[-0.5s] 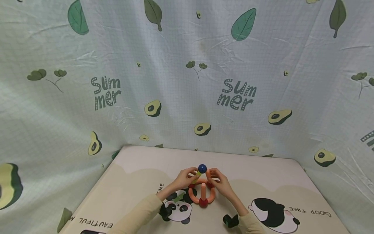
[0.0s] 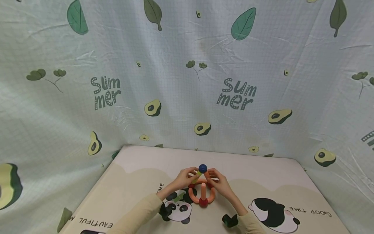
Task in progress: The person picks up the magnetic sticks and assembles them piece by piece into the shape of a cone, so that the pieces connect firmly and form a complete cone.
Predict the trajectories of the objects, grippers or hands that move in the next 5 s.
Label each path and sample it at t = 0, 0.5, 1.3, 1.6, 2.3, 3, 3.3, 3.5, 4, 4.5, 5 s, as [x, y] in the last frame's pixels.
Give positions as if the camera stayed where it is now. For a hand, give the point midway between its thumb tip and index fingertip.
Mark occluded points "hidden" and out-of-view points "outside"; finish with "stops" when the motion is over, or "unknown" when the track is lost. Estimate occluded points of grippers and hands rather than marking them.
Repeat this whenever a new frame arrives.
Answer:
right hand: [204, 175] [204, 175] [204, 176] [205, 176] [206, 182] [201, 188] [199, 190] [199, 191] [200, 191] stops

